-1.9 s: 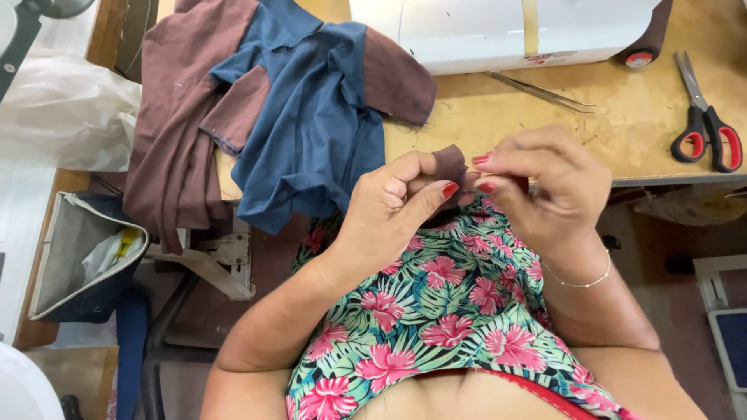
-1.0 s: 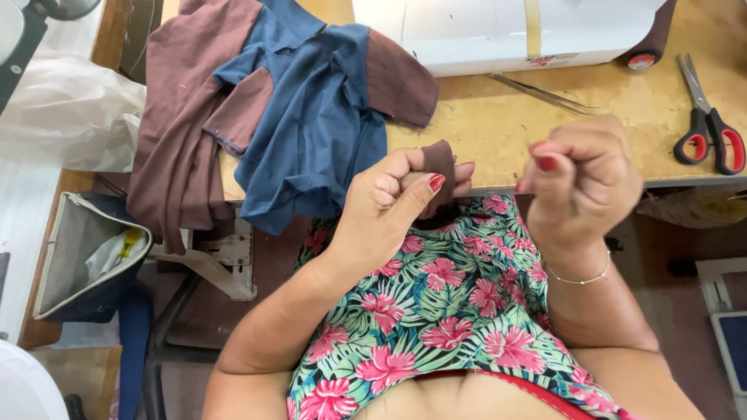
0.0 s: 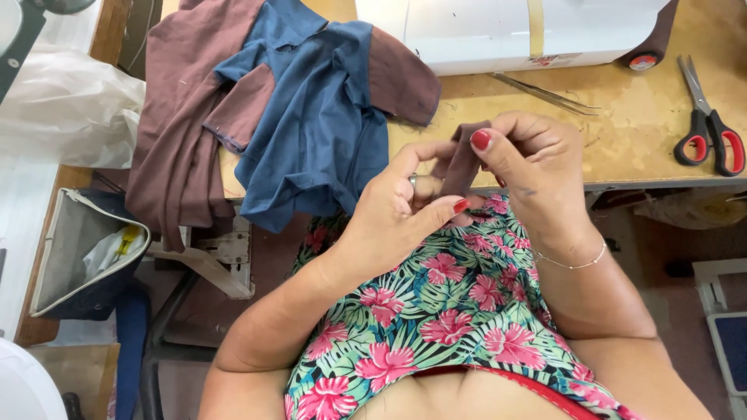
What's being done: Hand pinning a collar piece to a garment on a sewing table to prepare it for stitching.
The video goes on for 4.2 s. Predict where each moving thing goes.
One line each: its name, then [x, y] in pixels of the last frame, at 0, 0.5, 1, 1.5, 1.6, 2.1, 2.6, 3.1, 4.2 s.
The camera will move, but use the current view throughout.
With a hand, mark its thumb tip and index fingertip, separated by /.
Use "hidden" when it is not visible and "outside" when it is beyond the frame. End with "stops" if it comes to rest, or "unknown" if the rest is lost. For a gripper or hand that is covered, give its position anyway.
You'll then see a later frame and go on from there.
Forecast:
brown fabric collar strip: [461, 170] [452, 177] [453, 175] [459, 171] [458, 174] [450, 184] [449, 182] [453, 169] [461, 186]
left hand: [457, 196]/[457, 152] [450, 190]/[462, 174] [450, 185]/[466, 168] [457, 192]/[459, 147] [461, 196]/[463, 147] [451, 194]/[467, 182] [443, 187]/[465, 160] [451, 192]/[456, 133] [450, 189]/[473, 166]
right hand: [477, 133]/[483, 157] [475, 165]/[472, 158] [478, 175]/[477, 163] [480, 152]/[495, 141] [472, 152]/[494, 141] [466, 164]/[466, 161] [459, 177]/[464, 168] [470, 159]/[497, 148] [527, 152]/[523, 162]

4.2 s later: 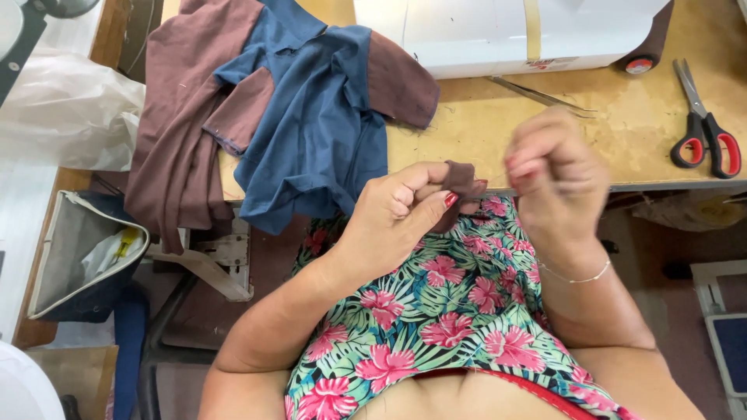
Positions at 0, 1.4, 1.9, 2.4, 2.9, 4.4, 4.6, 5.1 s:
brown fabric collar strip: [458, 188] [446, 172] [443, 159] [436, 150] [444, 144] [429, 138] stops
left hand: [447, 191]/[469, 168] [450, 181]/[466, 153] [441, 176]/[436, 117] [439, 175]/[428, 109] [441, 172]/[435, 104] [429, 159]/[393, 86] [432, 160]/[400, 85] [432, 154]/[412, 84]
right hand: [523, 154]/[519, 164] [458, 166]/[466, 157] [498, 108]/[498, 126] [461, 149]/[455, 152] [461, 183]/[457, 161] [505, 141]/[497, 147] [539, 145]/[531, 167] [474, 175]/[482, 168]

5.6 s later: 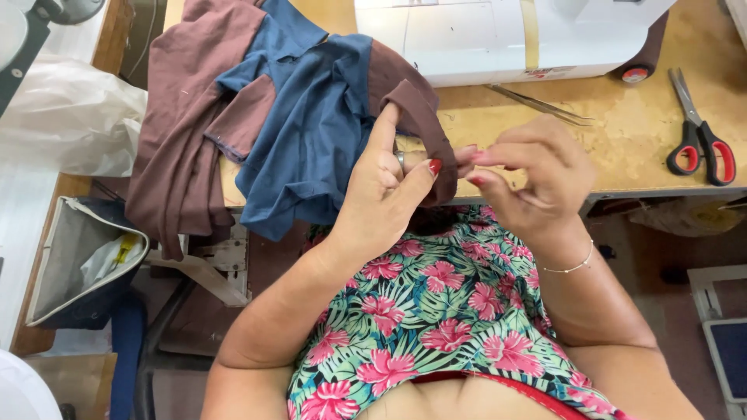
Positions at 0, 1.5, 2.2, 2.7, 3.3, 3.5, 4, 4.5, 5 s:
brown fabric collar strip: [434, 140] [429, 134] [435, 134] [458, 128] [444, 162] [448, 157] [450, 152] [451, 151] [447, 156]
left hand: [434, 159]/[414, 90] [435, 165]/[405, 96] [436, 169]/[418, 102] [442, 169]/[441, 133] [439, 155]/[466, 135] [439, 157]/[464, 134] [441, 160]/[461, 122] [442, 159]/[459, 115] [454, 173]/[457, 115]
right hand: [477, 172]/[481, 163] [552, 90]/[562, 71] [493, 125]/[472, 118] [481, 70]/[480, 84] [461, 137]/[464, 130] [619, 107]/[565, 154] [619, 98]/[565, 139] [581, 103]/[535, 127] [459, 124]/[481, 105]

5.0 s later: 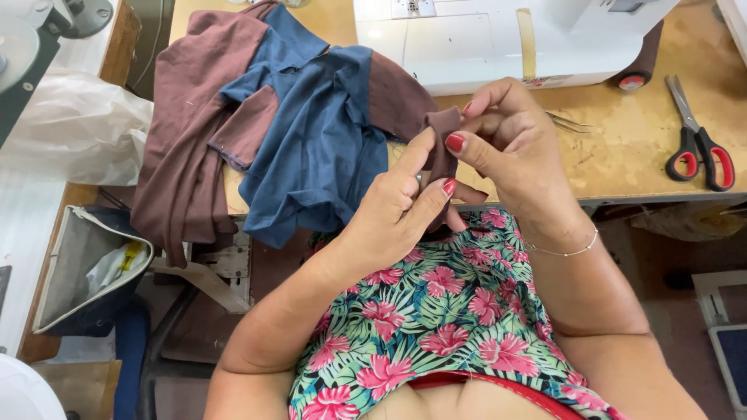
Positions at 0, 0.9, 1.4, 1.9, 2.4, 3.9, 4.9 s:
brown fabric collar strip: [442, 166] [448, 170] [443, 181] [433, 170] [439, 170] [444, 177] [438, 168]
left hand: [449, 182]/[452, 126] [436, 170]/[462, 150] [433, 170]/[463, 154] [437, 175]/[456, 132] [438, 177]/[454, 127] [442, 185]/[461, 166] [435, 167]/[445, 129]
right hand: [454, 135]/[475, 116] [486, 167]/[480, 156] [461, 161]/[463, 158] [462, 149]/[461, 153] [474, 149]/[469, 149] [469, 141]/[462, 131] [456, 175]/[463, 164]

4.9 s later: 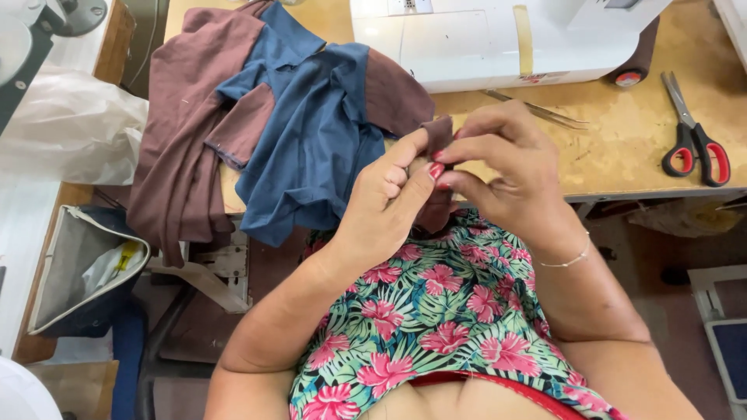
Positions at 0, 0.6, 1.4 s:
brown fabric collar strip: [437, 163] [418, 138] [410, 136]
left hand: [433, 163]/[443, 125] [429, 167]/[401, 90] [431, 166]/[377, 79]
right hand: [455, 170]/[462, 159] [500, 152]/[489, 154] [462, 159]/[466, 158]

